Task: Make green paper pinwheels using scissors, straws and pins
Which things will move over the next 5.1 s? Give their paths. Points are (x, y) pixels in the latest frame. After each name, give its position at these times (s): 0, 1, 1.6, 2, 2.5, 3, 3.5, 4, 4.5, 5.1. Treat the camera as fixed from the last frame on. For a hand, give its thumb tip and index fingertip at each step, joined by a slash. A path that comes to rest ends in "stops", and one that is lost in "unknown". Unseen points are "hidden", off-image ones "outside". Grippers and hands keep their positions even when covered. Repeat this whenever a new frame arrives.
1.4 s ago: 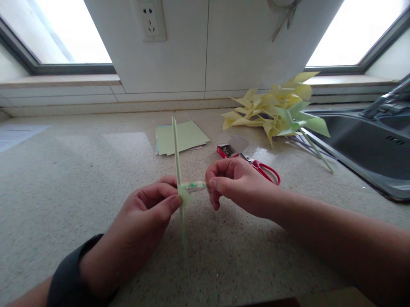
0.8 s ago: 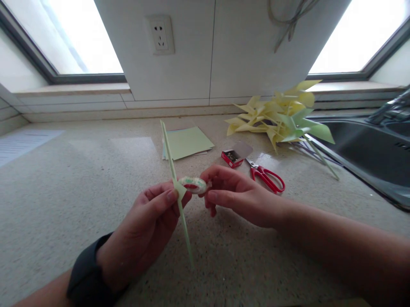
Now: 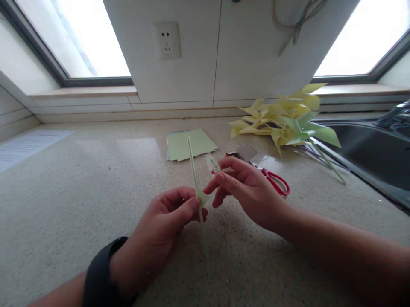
rolled green paper stick: (199, 200) (204, 202) (204, 203) (206, 198) (201, 198) (195, 193) (199, 197) stops
clear tape roll: (213, 166) (212, 166) (211, 166) (211, 167) (211, 172) (218, 183) (209, 187) (207, 190) (208, 190) (208, 194)
left hand: (203, 199)/(202, 210) (213, 211)/(211, 204) (214, 211)/(208, 204) (214, 209)/(217, 203) (207, 201)/(208, 202) (201, 197)/(202, 199) (205, 201)/(207, 204) stops
right hand: (213, 175)/(216, 175) (203, 197)/(214, 171) (203, 197)/(213, 172) (204, 200)/(214, 171) (211, 181)/(216, 173) (219, 189)/(216, 185) (218, 204)/(208, 197) (217, 205)/(208, 200) (217, 209)/(206, 203) (219, 207)/(211, 202)

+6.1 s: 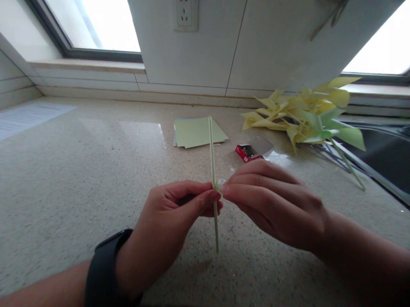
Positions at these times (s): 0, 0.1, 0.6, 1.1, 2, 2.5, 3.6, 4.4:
clear tape roll: (222, 185) (222, 185) (222, 185) (231, 166) (225, 172) (229, 169) (229, 175) (223, 183)
left hand: (222, 193)/(224, 196) (222, 192)/(224, 197) (223, 191)/(224, 199) (223, 192)/(224, 196) (226, 194)/(228, 197) (229, 196)/(236, 200) (222, 189)/(224, 203) (224, 189)/(227, 209)
right hand: (233, 204)/(226, 198) (234, 204)/(227, 199) (235, 206)/(228, 199) (234, 177)/(225, 185) (218, 186)/(222, 189) (218, 186)/(220, 188) (235, 201)/(222, 196) (235, 200)/(222, 197)

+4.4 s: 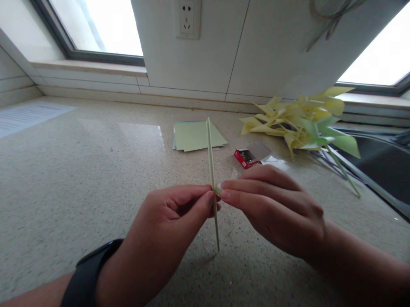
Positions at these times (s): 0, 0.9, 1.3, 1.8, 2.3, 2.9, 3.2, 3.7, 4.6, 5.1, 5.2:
clear tape roll: (221, 188) (220, 185) (235, 190) hidden hidden hidden hidden (223, 187) (220, 185) stops
left hand: (222, 194)/(225, 215) (218, 193)/(219, 206) (217, 188)/(220, 202) (219, 192)/(223, 209) (218, 192)/(222, 210) (216, 188)/(220, 197) (217, 190)/(221, 202) (218, 191)/(219, 206) (216, 193)/(220, 209) stops
right hand: (232, 206)/(220, 202) (233, 202)/(222, 196) (237, 190)/(231, 186) (236, 201)/(226, 197) (240, 202)/(224, 198) (239, 190)/(231, 192) (235, 198)/(224, 196) (234, 200)/(218, 197) (230, 201)/(220, 198) (231, 203)/(217, 199) (231, 205)/(218, 199)

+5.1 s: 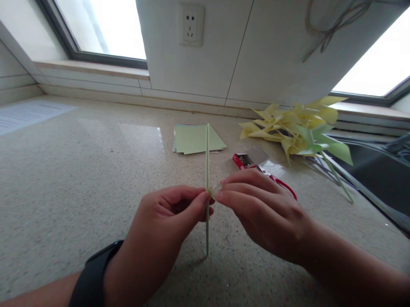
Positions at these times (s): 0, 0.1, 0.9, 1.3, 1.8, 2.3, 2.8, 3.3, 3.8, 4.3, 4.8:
rolled green paper stick: (208, 191) (208, 191) (213, 192) (218, 193) (215, 193) (220, 192) (220, 195) (220, 198) (220, 194) (222, 195) (226, 196)
clear tape roll: (218, 189) (218, 189) (237, 199) (242, 199) (237, 192) (241, 191) (241, 190) (241, 190) (241, 190) (243, 190) (248, 189)
left hand: (215, 196)/(217, 210) (215, 196)/(217, 212) (220, 203)/(223, 209) (223, 210)/(229, 209) (218, 204)/(225, 204) (226, 208)/(227, 197) (228, 211)/(228, 196) (230, 218)/(236, 201) (227, 215)/(231, 198) (223, 211)/(200, 161) (222, 213)/(207, 162)
right hand: (229, 207)/(217, 202) (229, 208)/(217, 202) (227, 201)/(223, 201) (222, 202)/(222, 201) (219, 193)/(222, 199) (222, 197)/(226, 201) (223, 196)/(225, 200) (220, 196)/(224, 198) (218, 196)/(224, 197) (219, 194)/(218, 200) (223, 196)/(214, 192)

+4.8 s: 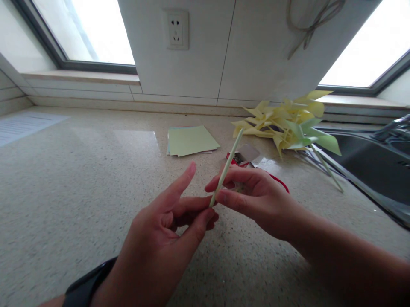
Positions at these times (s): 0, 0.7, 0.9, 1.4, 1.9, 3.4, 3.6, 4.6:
clear tape roll: (236, 187) (235, 189) (233, 185) (231, 185) (221, 187) (232, 185) (234, 185) hidden
left hand: (212, 212)/(197, 163) (217, 206)/(218, 205) (219, 202)/(218, 201) (220, 202)/(225, 204) (214, 199)/(225, 206) (225, 209)/(232, 206) (224, 212)/(234, 212) (222, 214)/(238, 218)
right hand: (212, 195)/(204, 192) (211, 193)/(215, 195) (216, 191)/(211, 194) (216, 189)/(212, 194) (220, 185)/(215, 192) (217, 188)/(211, 194) (217, 188)/(213, 196) (223, 190)/(216, 201)

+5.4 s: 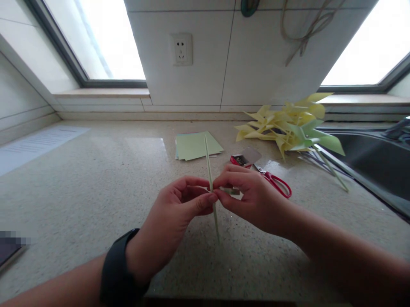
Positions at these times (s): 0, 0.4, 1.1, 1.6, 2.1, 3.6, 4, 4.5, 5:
rolled green paper stick: (212, 188) (211, 191) (210, 201) (210, 202) (214, 206) (214, 212) stops
clear tape roll: (229, 191) (227, 189) (223, 191) (224, 192) (223, 198) (222, 207) (220, 208) stops
red-handled scissors: (272, 179) (272, 179) (272, 179) (272, 179) (272, 179) hidden (270, 196) (266, 203) (260, 204)
left hand: (220, 195)/(213, 187) (218, 193)/(216, 193) (216, 195)/(213, 199) (216, 197)/(212, 199) (220, 200)/(219, 200) (219, 202)/(220, 196) stops
right hand: (215, 193)/(214, 197) (213, 193)/(222, 188) (214, 196)/(218, 194) (219, 200)/(217, 196) (224, 206)/(219, 201) unknown

